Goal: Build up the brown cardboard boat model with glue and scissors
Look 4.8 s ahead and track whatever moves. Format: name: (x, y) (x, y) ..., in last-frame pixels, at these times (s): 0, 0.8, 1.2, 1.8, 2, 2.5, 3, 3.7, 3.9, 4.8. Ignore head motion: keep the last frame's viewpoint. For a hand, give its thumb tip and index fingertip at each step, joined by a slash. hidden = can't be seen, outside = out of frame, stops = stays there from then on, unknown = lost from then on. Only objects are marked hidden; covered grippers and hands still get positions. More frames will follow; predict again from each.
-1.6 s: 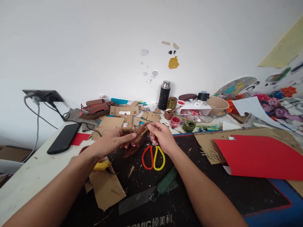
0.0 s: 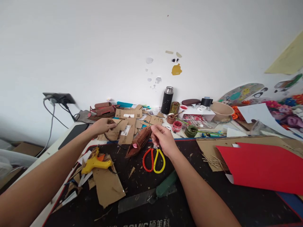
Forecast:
short thin cardboard strip: (148, 125) (152, 125) (161, 120) (170, 117) (168, 117) (159, 119) (146, 130) (145, 131) (144, 131) (144, 136)
left hand: (120, 126)/(114, 128) (120, 127)/(114, 128) (130, 127)/(128, 128) (164, 148)/(162, 146) (165, 148)/(163, 147) (150, 131)/(145, 135) (145, 133)/(144, 135) (146, 134)/(143, 137) (144, 134)/(143, 138) (136, 140)/(136, 130)
right hand: (151, 125)/(152, 132) (154, 123)/(155, 130) (162, 118)/(163, 125) (172, 113)/(171, 125) (171, 114)/(169, 125) (161, 119)/(161, 126) (146, 130)/(147, 131) (145, 132)/(147, 134) stops

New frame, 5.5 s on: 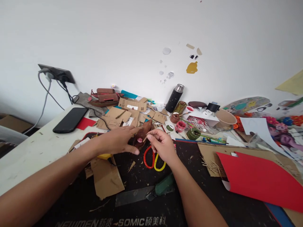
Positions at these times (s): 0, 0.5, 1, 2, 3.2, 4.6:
brown cardboard boat model: (142, 134) (141, 136) (142, 137) (136, 123) (135, 123) (138, 136)
left hand: (139, 151)/(143, 130) (150, 127)/(144, 123) (152, 132)/(146, 129) (144, 114)/(140, 114) (143, 116)/(138, 114) (146, 128)/(143, 126)
right hand: (147, 135)/(147, 137) (148, 135)/(148, 137) (147, 136)/(147, 138) (146, 137)/(145, 138) (143, 140)/(141, 142) (147, 137)/(145, 138)

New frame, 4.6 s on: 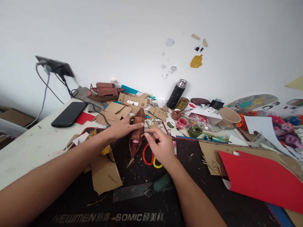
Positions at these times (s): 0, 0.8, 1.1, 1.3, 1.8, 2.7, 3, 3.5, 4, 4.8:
yellow hot glue gun: (105, 150) (105, 150) (105, 150) (97, 153) (99, 144) (85, 106) (116, 108) (124, 107) (126, 97) (142, 125)
short thin cardboard strip: (143, 135) (146, 133) (145, 134) (145, 133) (145, 134) (144, 134) (145, 134) (146, 132) (149, 130) (162, 123)
left hand: (146, 124)/(143, 122) (136, 115)/(131, 112) (102, 136)/(104, 129) (97, 153)/(104, 146) (92, 147)/(96, 147) (86, 116)/(88, 106) (111, 117)/(111, 108) (109, 104)/(118, 102) (123, 116)/(121, 111) (128, 120)/(130, 134)
right hand: (146, 134)/(144, 134) (150, 131)/(148, 132) (148, 132)/(147, 133) (149, 131)/(148, 132) (149, 131)/(147, 132) (148, 132)/(146, 133) (149, 131)/(147, 132) (150, 130)/(148, 131) (152, 127)/(152, 130) (168, 120)/(167, 127)

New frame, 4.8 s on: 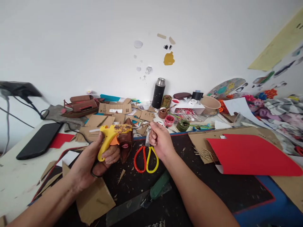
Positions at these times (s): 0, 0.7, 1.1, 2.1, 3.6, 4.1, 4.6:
yellow hot glue gun: (112, 136) (113, 136) (113, 137) (113, 137) (114, 137) (115, 142) hidden
short thin cardboard strip: (146, 125) (143, 126) (143, 126) (143, 126) (140, 129) stops
left hand: (108, 132)/(113, 146) (112, 134)/(112, 154) (115, 136)/(111, 154) (111, 136)/(111, 158) (114, 142)/(109, 159) (112, 150)/(104, 165) unknown
right hand: (150, 121)/(153, 128) (146, 124)/(150, 130) (146, 124)/(150, 131) (146, 124)/(150, 130) (145, 124)/(146, 128) stops

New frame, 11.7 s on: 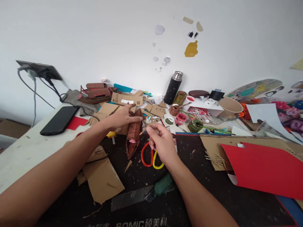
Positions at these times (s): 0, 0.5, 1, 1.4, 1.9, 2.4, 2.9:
brown cardboard boat model: (134, 134) (130, 128) stops
short thin cardboard strip: (143, 132) (138, 136) (134, 140) stops
left hand: (145, 119)/(139, 106) (138, 111)/(132, 111) (137, 110)/(130, 102) (137, 111)/(128, 100) (137, 110)/(128, 100) (135, 109)/(126, 99) (134, 110)/(126, 100)
right hand: (146, 126)/(147, 130) (141, 131)/(143, 134) (137, 137)/(137, 139) stops

